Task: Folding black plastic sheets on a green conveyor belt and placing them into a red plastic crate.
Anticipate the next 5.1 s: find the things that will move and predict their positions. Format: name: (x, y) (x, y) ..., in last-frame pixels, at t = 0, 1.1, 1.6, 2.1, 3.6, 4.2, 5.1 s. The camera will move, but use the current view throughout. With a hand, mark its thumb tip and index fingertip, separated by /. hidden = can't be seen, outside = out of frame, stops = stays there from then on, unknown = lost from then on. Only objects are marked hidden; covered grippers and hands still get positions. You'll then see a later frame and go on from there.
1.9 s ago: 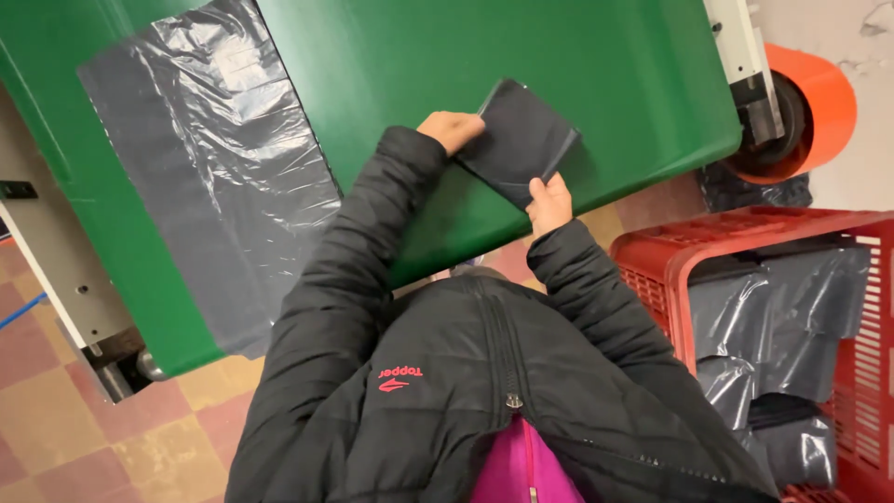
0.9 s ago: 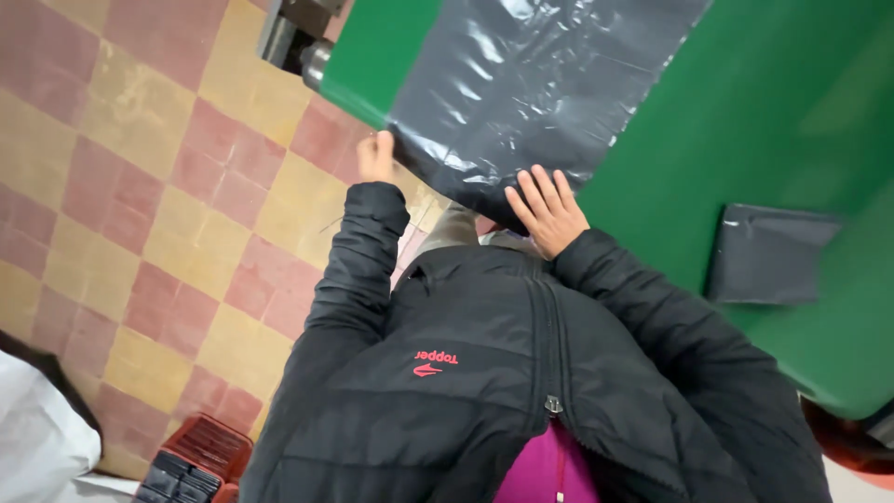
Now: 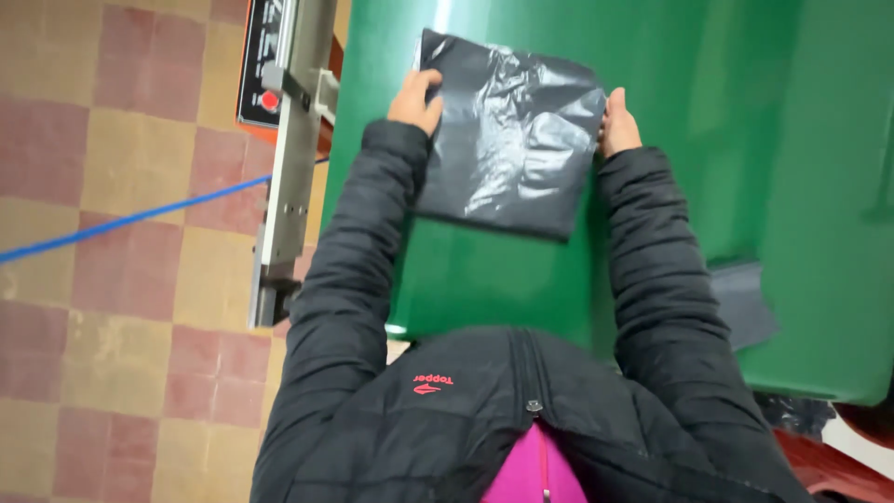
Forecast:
black plastic sheet: (742, 303) (742, 303) (742, 303) (742, 303) (681, 280) (823, 500) outside
black plastic sheet: (508, 137) (496, 197) (496, 242) (521, 226) (747, 295) outside outside
left hand: (439, 97)/(437, 76) (375, 142)/(406, 137) (413, 243)/(422, 235) (459, 172)/(446, 199) (645, 239)/(638, 222) (837, 473)/(877, 472) (639, 378)/(627, 384)
right hand: (598, 96)/(597, 87) (535, 234)/(532, 230) (527, 260)/(523, 257) (518, 258)/(516, 246) (692, 286)/(757, 273) outside outside/(849, 497)

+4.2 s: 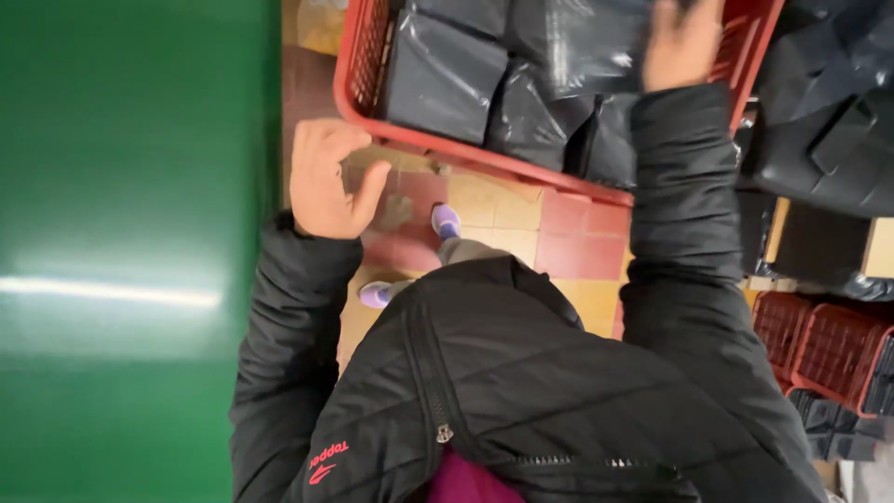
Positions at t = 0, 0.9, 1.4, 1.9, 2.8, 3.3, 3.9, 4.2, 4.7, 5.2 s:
black plastic sheet: (594, 56) outside hidden hidden hidden hidden hidden hidden hidden hidden
black plastic sheet: (594, 42) outside (510, 287) (510, 287) (510, 287) hidden hidden hidden hidden hidden
black plastic sheet: hidden hidden hidden (2, 67) (125, 136) (173, 143) (147, 157) (88, 158) (81, 166) (138, 147)
left hand: (384, 161)/(362, 138) (330, 219)/(338, 230) (294, 232)/(294, 237) (276, 243)/(227, 220) (245, 238)/(229, 219) (33, 164)/(23, 148) (38, 174)/outside outside (104, 230)/(96, 223) (167, 169)/(87, 147)
right hand: outside (695, 14)/outside (350, 139)/(322, 124) (334, 108)/(346, 96) (340, 134)/(325, 86) (130, 27)/(119, 8) (114, 62)/(88, 35) (29, 65)/(13, 55) (183, 137)/(161, 136) (159, 142)/(112, 81)

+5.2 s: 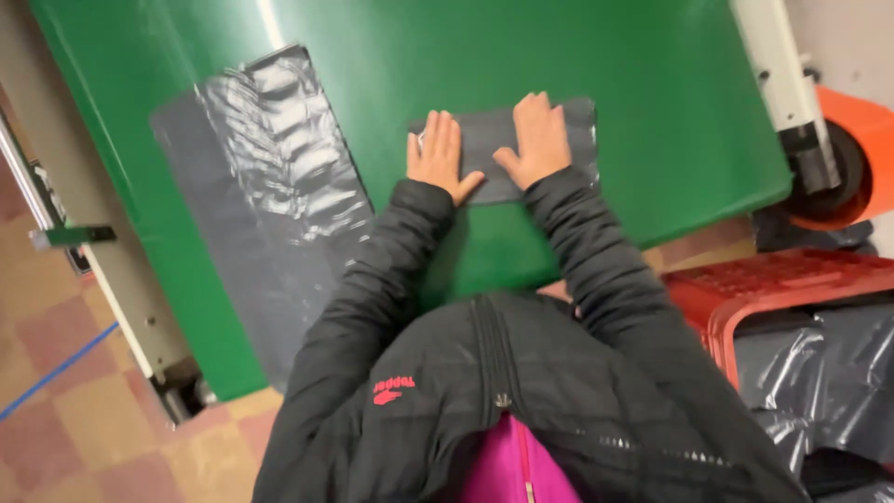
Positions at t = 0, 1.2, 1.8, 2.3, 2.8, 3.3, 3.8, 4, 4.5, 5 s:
black plastic sheet: (496, 151) (443, 151) (445, 175) stops
black plastic sheet: (263, 210) (263, 210) (294, 235) (251, 246) (300, 164) (277, 153) (278, 203) (259, 215) (319, 215) (345, 191)
left hand: (482, 176)/(452, 121) (412, 157)/(386, 153) (270, 331)/(237, 344) (212, 350)/(212, 337) (217, 150)/(206, 142) (292, 174)/(270, 146) (174, 216)/(211, 193) (241, 265)/(194, 234) (305, 230)/(317, 240) (314, 186)/(293, 177)
right hand: (497, 156)/(520, 103) (487, 169)/(507, 149) (377, 315)/(339, 310) (363, 303)/(350, 299) (344, 72)/(344, 72) (327, 88)/(321, 64) (323, 209)/(315, 210) (330, 217)/(324, 219) (337, 273)/(313, 268) (371, 206)/(365, 199)

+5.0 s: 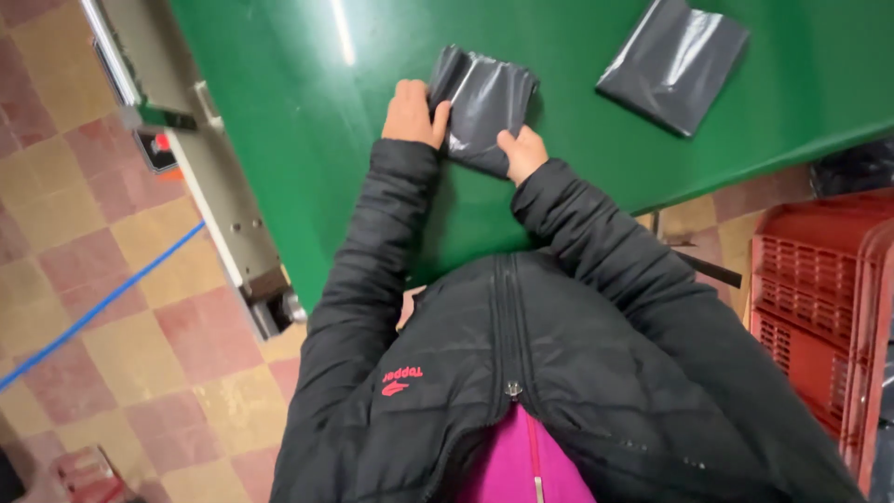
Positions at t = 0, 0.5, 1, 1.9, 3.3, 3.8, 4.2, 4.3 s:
black plastic sheet: (673, 66) (673, 66) (670, 27) outside hidden hidden hidden hidden
black plastic sheet: (481, 112) (546, 90) (632, 28) (779, 207) (868, 315) stops
black plastic sheet: hidden hidden hidden hidden (707, 82) (707, 82) (648, 28) (630, 10)
left hand: (448, 104)/(425, 93) (507, 78)/(498, 62) outside (811, 206)/(862, 185) (649, 243)/(637, 250) (608, 180)/(626, 152) (597, 148)/(604, 138) (601, 154)/(600, 145)
right hand: (499, 133)/(490, 125) (584, 103)/(609, 77) (672, 23)/outside (789, 216)/(808, 183) (864, 324)/outside (663, 187)/(667, 172) (679, 161)/(701, 135) (711, 145)/(762, 110)

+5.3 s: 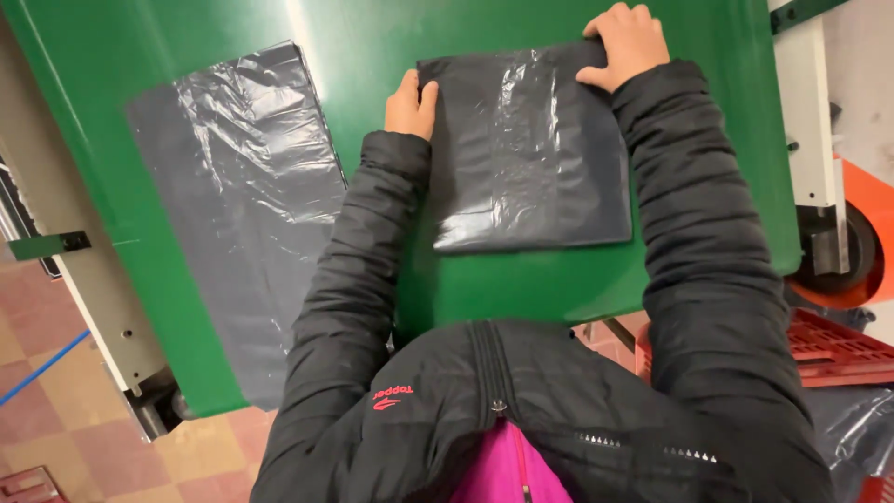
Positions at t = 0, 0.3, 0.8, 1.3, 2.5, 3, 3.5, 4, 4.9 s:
black plastic sheet: (525, 148) (521, 145) (521, 192) (528, 218) (530, 232) stops
black plastic sheet: (240, 217) (240, 217) (240, 217) (240, 217) (240, 217) (315, 248) (313, 233) (339, 156) (306, 197)
left hand: (435, 81)/(423, 74) (538, 175)/(541, 131) (393, 155)/(449, 151) (475, 268)/(475, 244) (446, 288)/(424, 259) (259, 364)/(252, 348) (209, 336)/(205, 324) (198, 122)/(191, 119) (153, 208)/(211, 185)
right hand: (581, 73)/(592, 33) (578, 67)/(587, 37) (585, 195)/(584, 194) (583, 239)/(577, 229) (514, 265)/(521, 241) (354, 372)/(309, 354) (366, 302)/(367, 295) (335, 86)/(338, 74) (294, 227)/(282, 226)

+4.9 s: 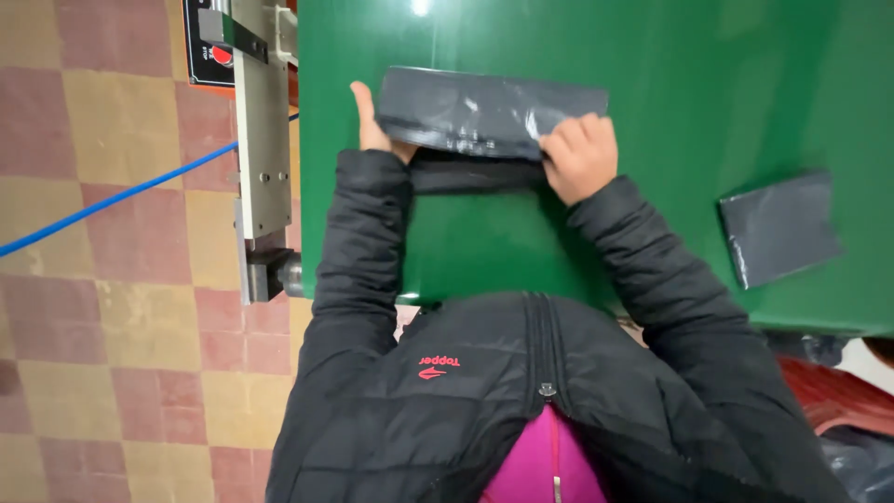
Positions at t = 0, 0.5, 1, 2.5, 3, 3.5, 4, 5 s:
black plastic sheet: (779, 229) (779, 229) (779, 229) (720, 211) (821, 342) (806, 421) hidden hidden
black plastic sheet: (486, 123) (488, 170) (514, 171) (728, 200) (816, 327) (841, 432) (764, 404) (794, 402)
left hand: (360, 82)/(421, 75) (424, 207)/(428, 200) (472, 154)/(472, 179) (718, 173)/(709, 152) (796, 318)/(832, 312) (804, 416)/(805, 413) (725, 396)/(785, 401) (603, 361)/(630, 335)
right hand: (547, 149)/(546, 144) (514, 213)/(506, 195) (517, 217)/(513, 198) (740, 213)/(781, 205) (796, 321)/(858, 300) (834, 453)/(842, 443) (734, 409)/(728, 408) (738, 426)/(743, 430)

